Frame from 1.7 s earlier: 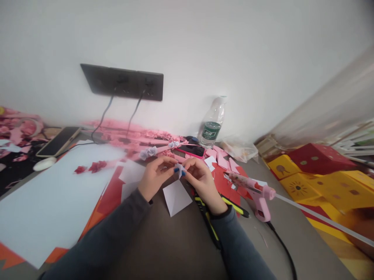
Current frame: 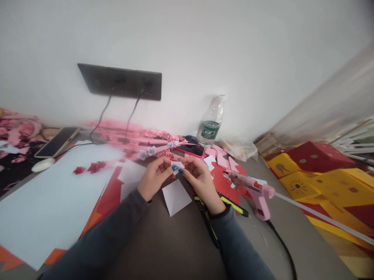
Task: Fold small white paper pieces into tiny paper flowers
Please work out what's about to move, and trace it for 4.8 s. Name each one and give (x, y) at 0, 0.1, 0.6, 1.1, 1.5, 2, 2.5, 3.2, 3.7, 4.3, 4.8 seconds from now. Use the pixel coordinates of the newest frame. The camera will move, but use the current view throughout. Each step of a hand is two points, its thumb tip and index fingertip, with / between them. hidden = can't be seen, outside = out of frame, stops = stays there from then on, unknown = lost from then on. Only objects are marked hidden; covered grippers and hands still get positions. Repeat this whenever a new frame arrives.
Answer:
left hand: (178, 167)/(173, 169) (178, 168)/(174, 168) (180, 168)/(182, 171) (182, 170)/(175, 173) (181, 170)/(177, 170) (181, 171)/(177, 173) (182, 168)/(177, 171) (180, 168)/(177, 173) (181, 170)/(174, 170) (178, 169)/(174, 167) (174, 168)/(179, 164)
right hand: (181, 168)/(179, 161) (182, 166)/(181, 162) (184, 165)/(183, 161) (181, 166)/(186, 167) (182, 167)/(180, 162) (183, 167)/(182, 169) (181, 169)/(178, 172) (179, 168)/(183, 173) (180, 167)/(182, 171) (180, 167)/(181, 172) (180, 168)/(184, 174)

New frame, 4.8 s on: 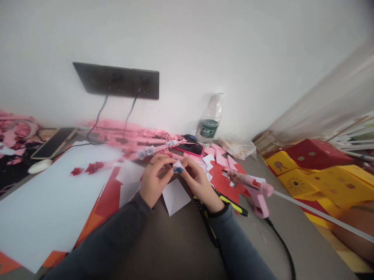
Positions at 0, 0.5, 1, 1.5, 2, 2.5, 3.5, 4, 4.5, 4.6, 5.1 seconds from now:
small folded white paper piece: (178, 165) (177, 169) (179, 173) (179, 175) (180, 176) (176, 173) (173, 171) (175, 169) stops
left hand: (172, 167)/(178, 163) (176, 169)/(173, 168) (179, 174)/(176, 174) (174, 163)/(175, 164) (182, 171)/(176, 180) (181, 175)/(175, 175) (175, 174)/(173, 161) (182, 173)/(177, 172) (183, 171)/(179, 172) (182, 171)/(178, 172) (180, 167)/(177, 171)
right hand: (178, 167)/(182, 174) (179, 169)/(180, 176) (181, 168)/(184, 177) (183, 167)/(183, 176) (182, 167)/(186, 176) (180, 167)/(185, 176) (176, 170)/(176, 172) (179, 166)/(180, 171) (180, 166)/(180, 169) (180, 166)/(179, 169) (181, 167)/(176, 170)

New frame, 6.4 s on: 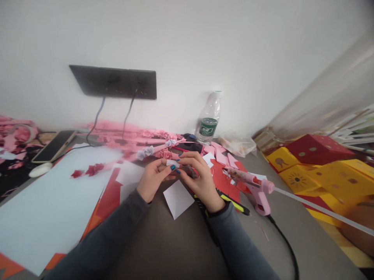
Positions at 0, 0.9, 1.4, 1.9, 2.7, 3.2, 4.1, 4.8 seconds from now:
right hand: (180, 168)/(177, 164) (181, 165)/(177, 161) (180, 167)/(176, 169) (180, 167)/(178, 170) (181, 165)/(182, 169) (181, 165)/(183, 170) (181, 166)/(182, 168) (181, 168)/(181, 171)

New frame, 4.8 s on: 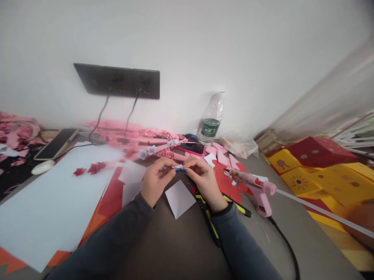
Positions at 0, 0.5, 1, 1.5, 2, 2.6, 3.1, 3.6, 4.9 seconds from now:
right hand: (183, 168)/(184, 170) (183, 166)/(183, 169) (181, 167)/(182, 170) (189, 160)/(190, 164) (184, 164)/(184, 170) (184, 165)/(185, 166) (186, 165)/(181, 165) (182, 167)/(178, 167) (182, 167)/(180, 168)

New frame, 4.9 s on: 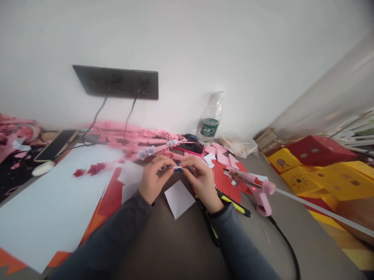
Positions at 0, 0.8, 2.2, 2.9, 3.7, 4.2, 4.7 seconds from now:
right hand: (181, 167)/(180, 168) (181, 167)/(181, 169) (178, 170)/(179, 176) (182, 170)/(183, 174) (181, 170)/(182, 172) (179, 170)/(180, 174) (179, 169)/(178, 168)

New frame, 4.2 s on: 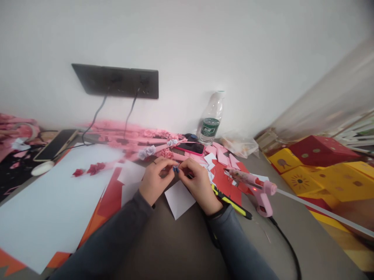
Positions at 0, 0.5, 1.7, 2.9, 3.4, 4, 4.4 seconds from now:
left hand: (172, 169)/(179, 166) (171, 169)/(176, 167) (174, 169)/(178, 168) (175, 169)/(172, 162) (175, 169)/(176, 170) (173, 169)/(175, 166) (175, 170)/(177, 166)

